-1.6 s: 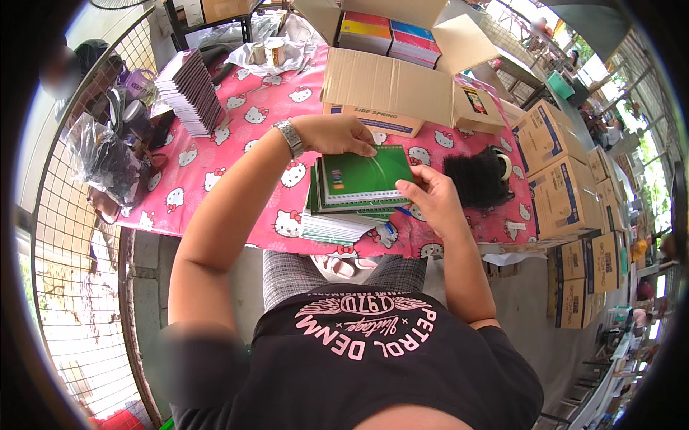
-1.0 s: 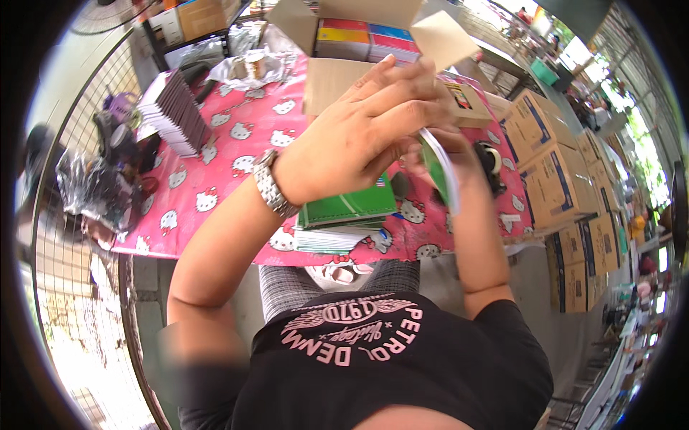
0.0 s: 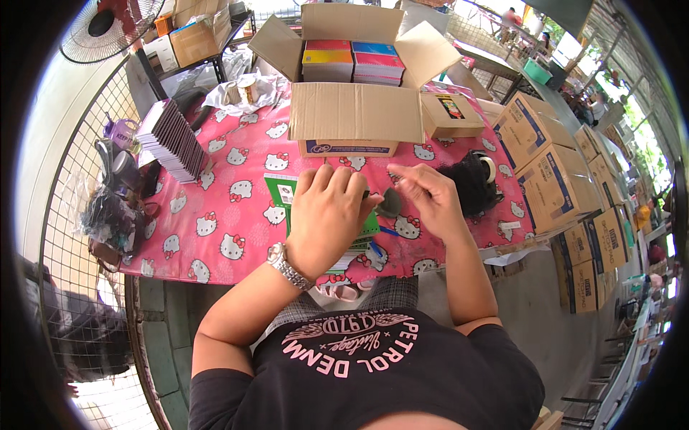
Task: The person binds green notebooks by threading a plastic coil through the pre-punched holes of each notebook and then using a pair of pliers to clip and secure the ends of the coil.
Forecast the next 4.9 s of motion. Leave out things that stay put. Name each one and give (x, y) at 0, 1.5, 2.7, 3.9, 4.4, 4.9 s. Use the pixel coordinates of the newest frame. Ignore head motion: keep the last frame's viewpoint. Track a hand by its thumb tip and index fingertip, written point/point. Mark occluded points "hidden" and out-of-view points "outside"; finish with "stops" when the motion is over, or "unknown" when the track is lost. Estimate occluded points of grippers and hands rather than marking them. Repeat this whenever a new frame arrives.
green notebook: (284, 193) (335, 163) (336, 211) (283, 200) (276, 200) (273, 200)
black spiral coil: (396, 180) (432, 138) (397, 198) hidden (389, 189) (385, 203)
left hand: (368, 197)/(358, 190) (291, 153)/(313, 140) (304, 209)/(282, 162) (349, 200)/(359, 184) (349, 199)/(353, 180) (353, 208)/(356, 189)
right hand: (401, 187)/(394, 175) (392, 143)/(383, 123) (363, 203)/(370, 191) (398, 189)/(386, 162) (375, 194)/(367, 183) (374, 202)/(369, 172)

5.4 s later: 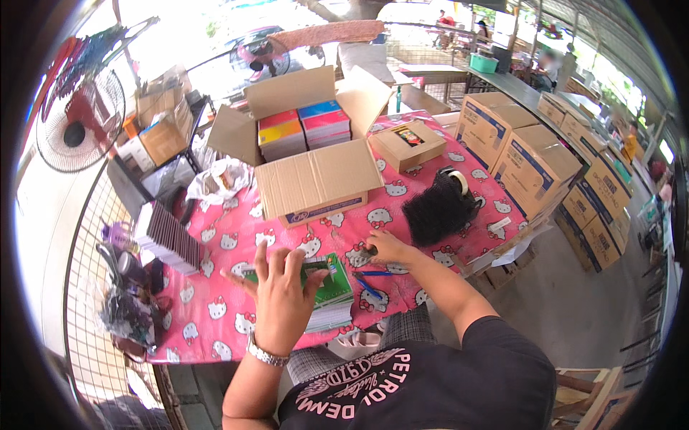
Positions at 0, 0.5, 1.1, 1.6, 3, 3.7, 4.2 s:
green notebook: (312, 273) (312, 275) (318, 277) (311, 280) (299, 233) (274, 229) (274, 226)
blue-handled pliers: (369, 281) (369, 281) (369, 281) (369, 281) (296, 282) (300, 297) (292, 294)
gray-green rubber pad: (369, 253) (345, 238) (334, 237) (315, 240) hidden (363, 250) (363, 250)
black spiral coil: (350, 266) (353, 260) (343, 262) (314, 261) (302, 223) (276, 222) (274, 220)
left hand: (318, 269)/(302, 259) (330, 274)/(312, 260) (314, 278)/(301, 261) (290, 276)/(285, 259) (278, 266)/(275, 247) (259, 274)/(251, 253) (252, 276)/(248, 255)
right hand: (368, 259)/(367, 245) (363, 245)/(332, 247) (352, 234)/(317, 238) (325, 247)/(306, 235) (329, 299)/(310, 256) (332, 311)/(304, 281) (323, 309)/(295, 273)

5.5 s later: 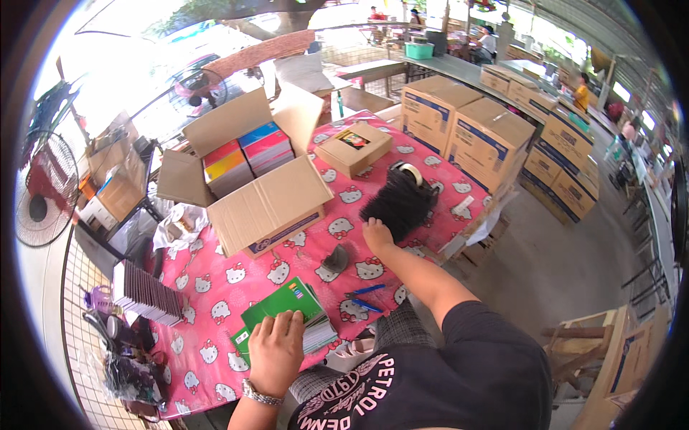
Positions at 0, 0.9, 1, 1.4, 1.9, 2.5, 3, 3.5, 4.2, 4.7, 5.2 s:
green notebook: (269, 325) (277, 307) (278, 307) (281, 304) (227, 323) (272, 312) (267, 315) (259, 321) (260, 303) (244, 284) (240, 350)
blue-handled pliers: (364, 297) (364, 297) (364, 297) (364, 297) (364, 297) (364, 297) (364, 297) (364, 297) (358, 306) (254, 335) (353, 286)
gray-green rubber pad: (337, 259) (337, 259) (337, 259) (337, 259) (337, 259) (297, 272) (300, 252) (273, 268) (318, 278) stops
black spiral coil: hidden (316, 267) (316, 263) (314, 274) (327, 278) (335, 279) (315, 276) (291, 284) (266, 266) (266, 257) hidden
left hand: (300, 333)/(299, 318) (286, 293)/(278, 287) (288, 292)/(281, 287) (293, 294)/(287, 279) (304, 296)/(298, 286) (293, 299)/(276, 290) (264, 305)/(251, 295) (267, 303)/(252, 289) (253, 296)/(249, 290) (255, 302)/(247, 288) (218, 321)/(220, 324)
right hand: (367, 230)/(367, 227) (316, 270)/(303, 262) (320, 266)/(304, 259) (323, 279)/(304, 265) (314, 237)/(312, 238) (320, 265)/(297, 270) (300, 273)/(284, 267) (283, 276)/(272, 264) (365, 307)/(364, 287) (294, 317)/(273, 291) (362, 287)/(358, 270)

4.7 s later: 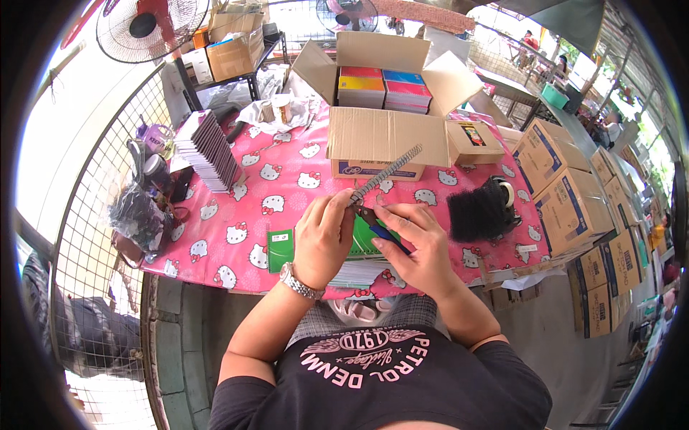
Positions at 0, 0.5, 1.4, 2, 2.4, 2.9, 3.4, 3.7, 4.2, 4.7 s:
green notebook: (379, 181) (279, 247) stops
green notebook: (362, 241) (362, 241) (335, 251) (376, 222) (382, 223) (322, 213) (374, 229) (376, 224) (369, 222) (364, 221)
blue-handled pliers: (382, 229) (422, 250) (411, 267) stops
gray-green rubber pad: (411, 222) (411, 222) (411, 222) (411, 222) (411, 222) (415, 204) (418, 185) (397, 203) (394, 181) (400, 205)
black spiral coil: hidden hidden hidden (408, 207) (422, 220) (430, 229) (435, 230) (417, 221) (404, 216) (374, 198)
left hand: (344, 208)/(350, 190) (273, 210)/(272, 214) (358, 262)/(369, 254) (378, 214)/(380, 203) (380, 216)/(381, 205) (394, 227)/(395, 212) (378, 223)/(365, 205) (380, 222)/(368, 202) (349, 214)/(343, 197) (349, 205)/(341, 190)
right hand: (376, 242)/(376, 207) (415, 257)/(421, 241) (445, 210)/(447, 203) (420, 209)/(411, 195) (422, 222)/(418, 211) (430, 188)/(414, 185) (444, 176)/(404, 170) (409, 215)/(390, 202) (400, 198)/(373, 185) (390, 222)/(399, 218)

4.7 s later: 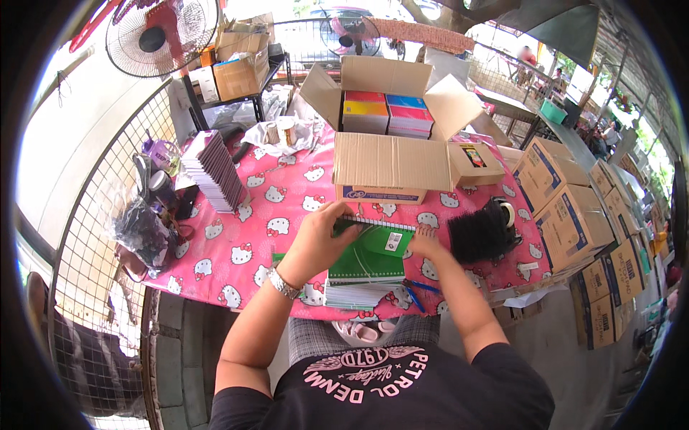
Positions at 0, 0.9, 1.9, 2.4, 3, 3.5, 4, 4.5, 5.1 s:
green notebook: (371, 245) (352, 237) (304, 176) (283, 282) (275, 280) (284, 269) (296, 260) stops
green notebook: (370, 262) (370, 262) (370, 262) (370, 262) (370, 262) (370, 262) (369, 268) (390, 248) (404, 259)
gray-green rubber pad: (406, 227) (411, 251) stops
black spiral coil: (382, 224) (355, 223) (312, 168) hidden hidden hidden hidden hidden hidden
black spiral coil: hidden hidden hidden hidden hidden (465, 232) (422, 253) (425, 246) (411, 252)
left hand: (357, 230)/(350, 216) (334, 225)/(334, 230) (283, 203)/(284, 188) (285, 259)/(286, 258) (260, 292)/(254, 287) (286, 276)/(279, 263) (368, 288)/(378, 279) (384, 241)/(384, 232) (380, 253)/(382, 244)
right hand: (396, 245)/(404, 241) (355, 228)/(357, 216) (335, 208)/(331, 191) (449, 236)/(453, 235) (446, 233)/(448, 231) (466, 224)/(463, 218) (415, 255)/(410, 241) (419, 246)/(419, 235) (414, 258)/(414, 258)

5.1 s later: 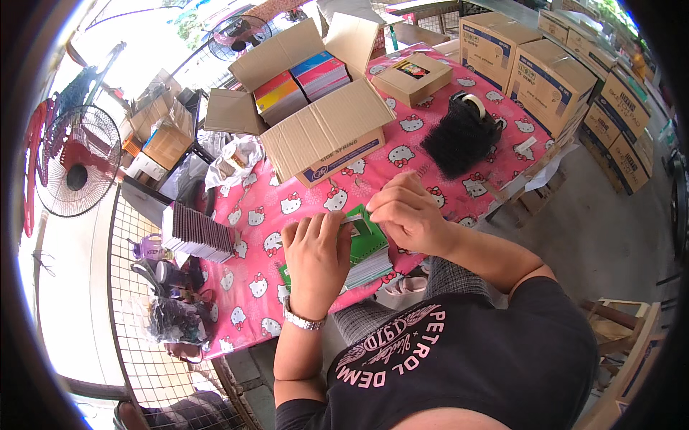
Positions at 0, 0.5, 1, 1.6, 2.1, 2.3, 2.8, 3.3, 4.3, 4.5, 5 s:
green notebook: (353, 229) (355, 227) (356, 223) (351, 232) (344, 237) (342, 237) (340, 232) (338, 229) (319, 217) (310, 219) (248, 231)
gray-green rubber pad: (395, 197) (395, 197) (395, 197) (360, 192) (350, 186) (336, 193) (319, 206) (348, 169) (403, 194) stops
black spiral coil: (371, 210) (368, 214) (387, 209) (391, 204) (381, 213) (356, 215) (331, 217) (329, 212) (308, 207) (312, 185) (255, 225)
left hand: (346, 226)/(341, 218) (347, 228)/(342, 209) (347, 228)/(343, 216) (345, 224)/(324, 217) (316, 242)/(303, 230) (313, 237)/(304, 227) (313, 236)/(301, 223) (307, 228)/(293, 217) (301, 225)/(298, 218) (293, 229)/(289, 216) (248, 240)/(245, 232)
right hand: (381, 213)/(376, 215) (377, 223)/(366, 209) (365, 161)/(358, 163) (386, 200)/(348, 197) (364, 179)/(316, 187) (349, 203)/(318, 201) (340, 215)/(310, 209) (356, 170)/(339, 168) (324, 230)/(315, 214) (304, 234)/(306, 226) (315, 184)/(317, 173)

